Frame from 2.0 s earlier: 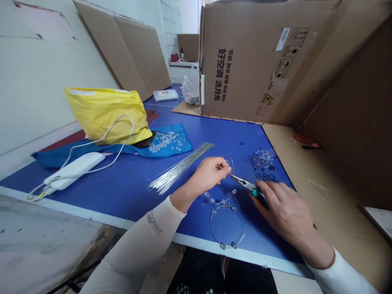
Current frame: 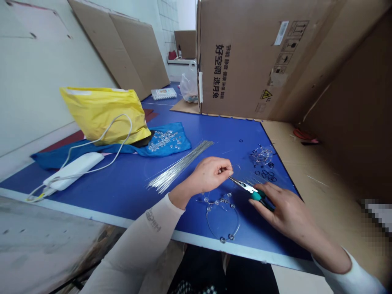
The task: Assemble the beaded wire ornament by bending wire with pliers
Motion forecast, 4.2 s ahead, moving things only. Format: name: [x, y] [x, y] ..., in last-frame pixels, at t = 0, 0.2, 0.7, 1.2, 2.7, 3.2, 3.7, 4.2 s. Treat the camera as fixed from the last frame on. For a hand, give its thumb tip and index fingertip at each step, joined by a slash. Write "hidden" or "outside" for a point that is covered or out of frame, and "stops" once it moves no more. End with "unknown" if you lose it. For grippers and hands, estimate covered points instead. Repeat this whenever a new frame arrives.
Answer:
green-handled needle-nose pliers: [256, 194] [257, 194] [259, 189] [261, 187] [263, 184] stops
wire ornament with clear beads: [220, 189] [221, 189] [224, 182] [226, 181] [228, 184] stops
left hand: [230, 172]/[228, 178] [231, 172]/[228, 179] [234, 168]/[234, 171] [229, 165]/[228, 169] [233, 168]/[234, 171] [235, 171]/[237, 169] stops
right hand: [252, 200]/[252, 191] [253, 200]/[250, 191] [255, 194]/[251, 187] [256, 191]/[252, 184] [258, 189]/[256, 181] stops

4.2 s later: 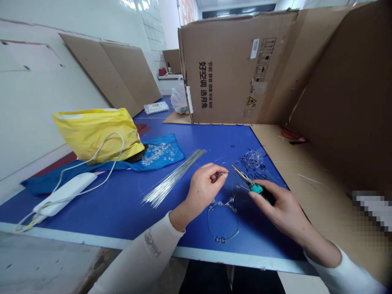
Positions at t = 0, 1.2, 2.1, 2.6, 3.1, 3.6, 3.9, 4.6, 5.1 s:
wire ornament with clear beads: [224, 189] [224, 191] [224, 193] [220, 196] [218, 197] [217, 197] [217, 197] [217, 199] [217, 201]
left hand: [225, 174]/[228, 175] [224, 173]/[227, 173] [222, 173]/[226, 175] [221, 176]/[223, 177] [220, 178]/[221, 180] [219, 178]/[221, 180] [218, 178]/[221, 181] [221, 179]/[225, 182] [221, 181]/[225, 184]
right hand: [251, 192]/[249, 185] [250, 192]/[248, 185] [249, 194]/[246, 186] [251, 195]/[250, 182] [251, 196]/[253, 182] [251, 200]/[252, 186] [253, 201]/[252, 188] [255, 194]/[253, 182] [252, 200]/[249, 188]

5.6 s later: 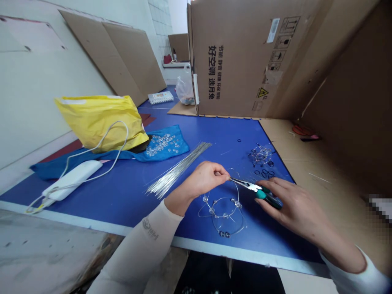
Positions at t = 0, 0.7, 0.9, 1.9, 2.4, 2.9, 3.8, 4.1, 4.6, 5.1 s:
green-handled needle-nose pliers: [261, 192] [259, 194] [259, 195] [259, 194] [259, 194] [258, 197] [258, 200] [259, 200] [264, 190] [269, 184]
left hand: [229, 178]/[229, 181] [228, 180]/[228, 183] [228, 180]/[227, 183] [226, 178]/[227, 181] [226, 178]/[227, 182] [225, 181]/[226, 185] [224, 183]/[227, 186] [225, 183]/[227, 186] [224, 175]/[226, 179] [226, 170]/[226, 173]
right hand: [258, 198]/[256, 186] [258, 200]/[256, 190] [258, 200]/[257, 190] [257, 200]/[256, 190] [257, 200]/[255, 190] [257, 203]/[256, 192] [257, 205]/[257, 195] [257, 206]/[256, 195] [260, 195]/[256, 184] [262, 186]/[258, 184]

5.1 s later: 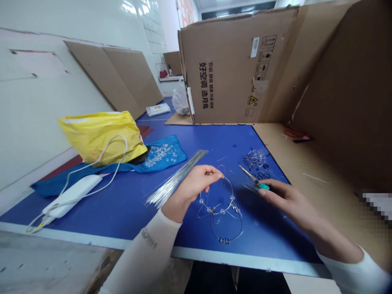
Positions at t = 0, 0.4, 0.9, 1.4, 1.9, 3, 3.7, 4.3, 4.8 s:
green-handled needle-nose pliers: [262, 186] [258, 189] [250, 195] [243, 201] stops
wire ornament with clear beads: [218, 195] [218, 191] [217, 187] [220, 187] [220, 185] [221, 186] stops
left hand: [222, 176]/[223, 179] [222, 171]/[222, 176] [220, 166]/[220, 171] [219, 163]/[219, 167] [218, 163]/[217, 166] [224, 165]/[221, 170] [226, 170]/[225, 173] [225, 169]/[227, 171] [224, 168]/[227, 170]
right hand: [257, 189]/[254, 188] [252, 188]/[252, 198] [249, 199]/[249, 193] [241, 204]/[243, 192] [251, 189]/[246, 187] [233, 167]/[229, 172] [236, 163]/[236, 174] [235, 169]/[232, 173] [234, 169]/[233, 172]

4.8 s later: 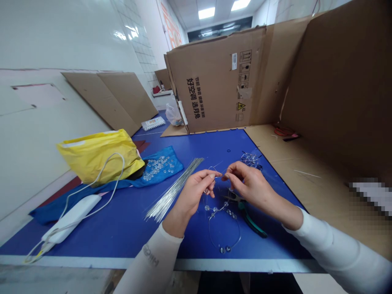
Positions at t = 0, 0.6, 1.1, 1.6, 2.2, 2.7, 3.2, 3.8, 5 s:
wire ornament with clear beads: [219, 193] [219, 196] [218, 197] [219, 197] [218, 196] [219, 198] [219, 198] [220, 199] [212, 182]
left hand: [217, 174]/[221, 176] [217, 186]/[223, 184] [221, 184]/[223, 185] [222, 185]/[224, 187] [223, 185]/[222, 187] [224, 184]/[220, 188] [225, 187]/[221, 189] [226, 186]/[220, 187] [208, 167]/[204, 171]
right hand: [227, 174]/[227, 177] [226, 179]/[225, 180] [227, 178]/[227, 179] [227, 178]/[226, 179] [227, 179]/[224, 181] [226, 176]/[226, 182] [226, 177]/[225, 183] [225, 178]/[223, 182] [249, 219]/[244, 193]

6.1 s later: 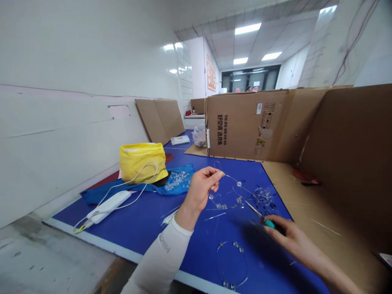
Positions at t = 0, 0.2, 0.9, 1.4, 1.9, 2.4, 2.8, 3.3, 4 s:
green-handled needle-nose pliers: [267, 222] [273, 206] [250, 189] [251, 193] [250, 193] [251, 194] [253, 191] [253, 187] [254, 186]
left hand: [224, 173]/[221, 176] [230, 170]/[226, 173] [230, 167]/[226, 171] [231, 168]/[227, 172] [230, 167]/[227, 172] [230, 167]/[226, 172] [230, 167]/[227, 171] stops
right hand: [263, 226]/[260, 227] [266, 205]/[262, 214] [248, 194]/[245, 191] [249, 197]/[245, 194] [248, 197]/[244, 194] [248, 198]/[245, 194] [252, 196]/[248, 192] [251, 191]/[249, 185] [253, 189]/[251, 183]

